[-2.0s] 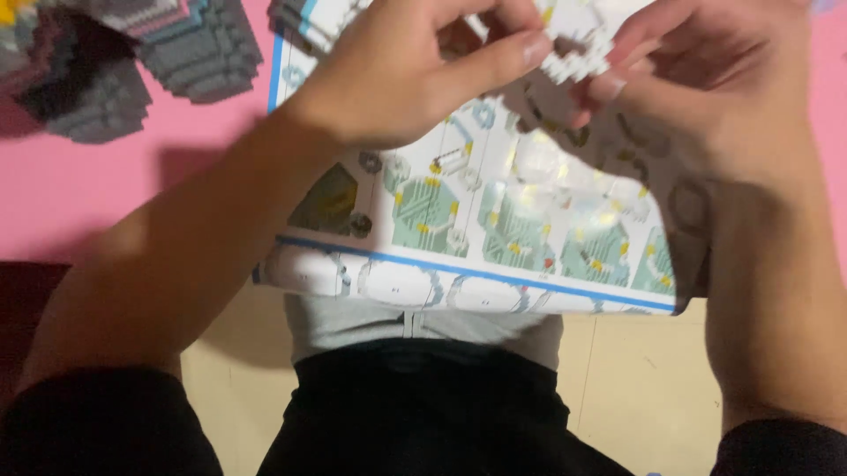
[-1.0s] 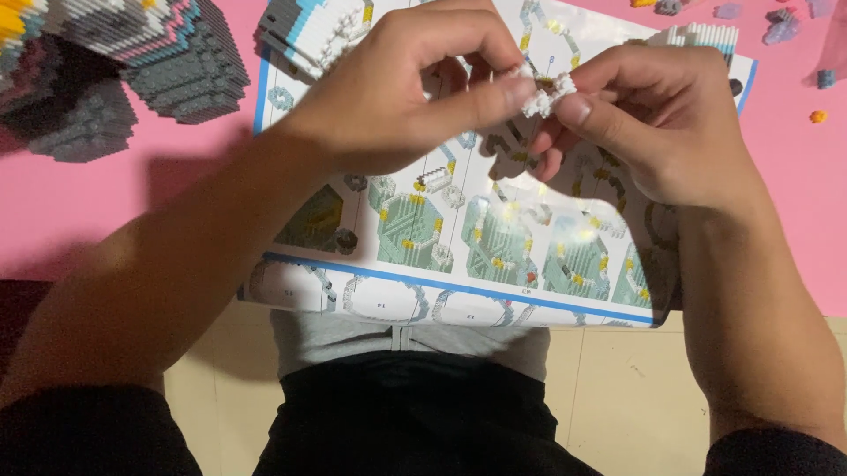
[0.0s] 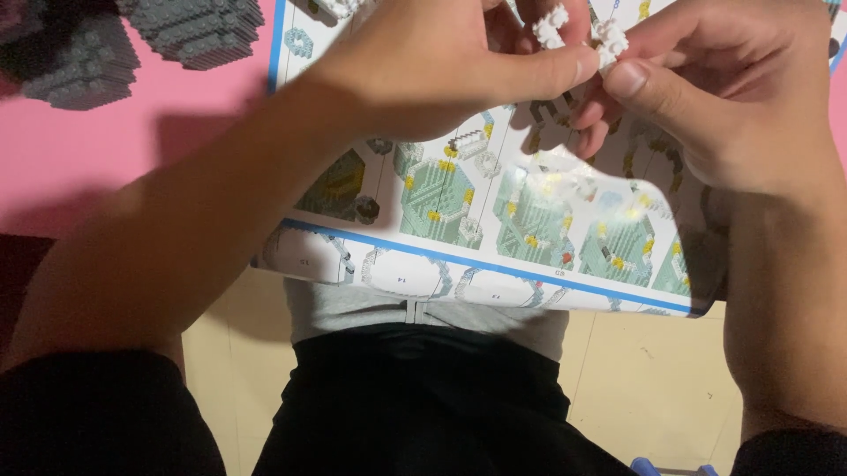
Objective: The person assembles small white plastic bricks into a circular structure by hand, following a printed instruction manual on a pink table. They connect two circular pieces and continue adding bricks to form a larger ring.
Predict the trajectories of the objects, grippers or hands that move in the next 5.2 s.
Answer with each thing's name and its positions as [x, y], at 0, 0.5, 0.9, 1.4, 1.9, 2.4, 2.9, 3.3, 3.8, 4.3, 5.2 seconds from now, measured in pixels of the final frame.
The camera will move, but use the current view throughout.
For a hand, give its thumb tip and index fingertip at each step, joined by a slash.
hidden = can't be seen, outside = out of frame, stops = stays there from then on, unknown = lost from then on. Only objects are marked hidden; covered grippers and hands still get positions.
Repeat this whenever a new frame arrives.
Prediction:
white brick ring assembly: [582, 40] [584, 34] [579, 40] [579, 40] [601, 42] [589, 82] [593, 80] [627, 57] [635, 81] [630, 58] [648, 44]
left hand: [593, 62]/[577, 66] [596, 62]/[580, 51] [591, 60]/[568, 61] [592, 72]/[568, 66] [607, 59]/[565, 91] [605, 57]/[571, 101] [600, 43]/[578, 85] [626, 93]/[657, 26] [626, 128]/[658, 49] [634, 109]/[634, 32] [644, 72]/[605, 56]
right hand: [611, 74]/[612, 77] [610, 68]/[621, 73] [608, 68]/[614, 78] [616, 51]/[622, 48] [608, 68]/[605, 55] [604, 71]/[614, 74] [612, 71]/[622, 73] [644, 72]/[662, 70] [659, 81]/[675, 79] [644, 81]/[665, 75] [656, 84]/[692, 51]

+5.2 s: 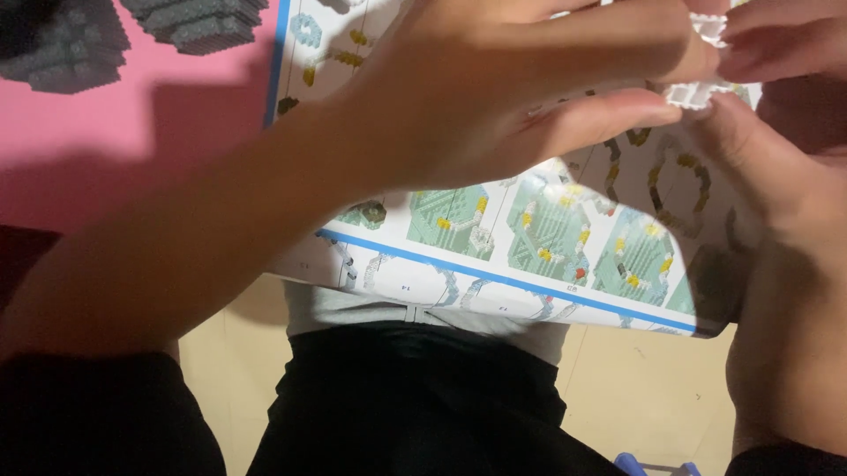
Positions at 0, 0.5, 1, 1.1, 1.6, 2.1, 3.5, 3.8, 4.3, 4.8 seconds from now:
white brick ring assembly: [696, 63] [690, 75] [744, 27] [740, 18] [646, 28] [648, 47] outside outside outside hidden
small white brick piece: hidden hidden hidden hidden hidden hidden [642, 14] [637, 0] stops
left hand: [690, 95]/[652, 77] [631, 88]/[613, 52] unknown
right hand: [691, 100]/[733, 66] [679, 75]/[607, 1] [715, 39]/outside [739, 47]/[698, 12] [693, 33]/[676, 88] [720, 13]/[701, 9] [654, 21]/[655, 32] [658, 13]/[663, 27] [638, 24]/[648, 39] outside/[625, 33]

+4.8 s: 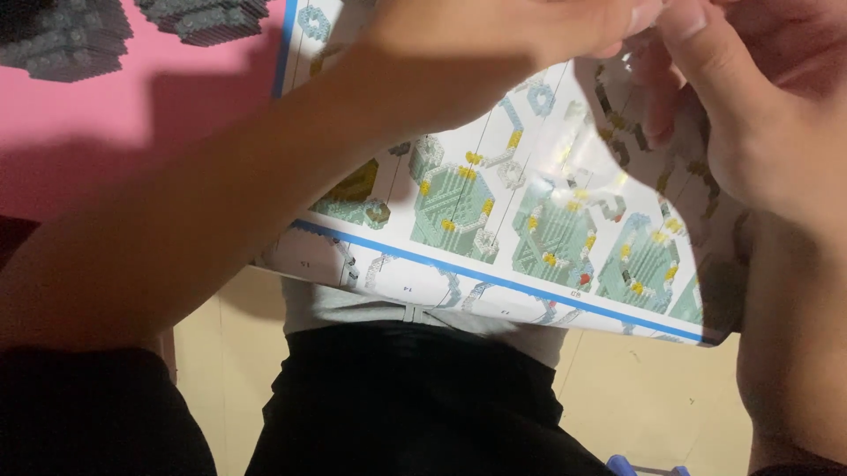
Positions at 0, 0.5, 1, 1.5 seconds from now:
small white brick piece: [652, 6] [658, 4] [654, 8] outside
left hand: outside/[608, 77] [637, 2]/[602, 62] [641, 9]/[634, 52] outside/[660, 72]
right hand: [678, 4]/[641, 36] [670, 16]/[661, 11] [659, 16]/[657, 25] outside

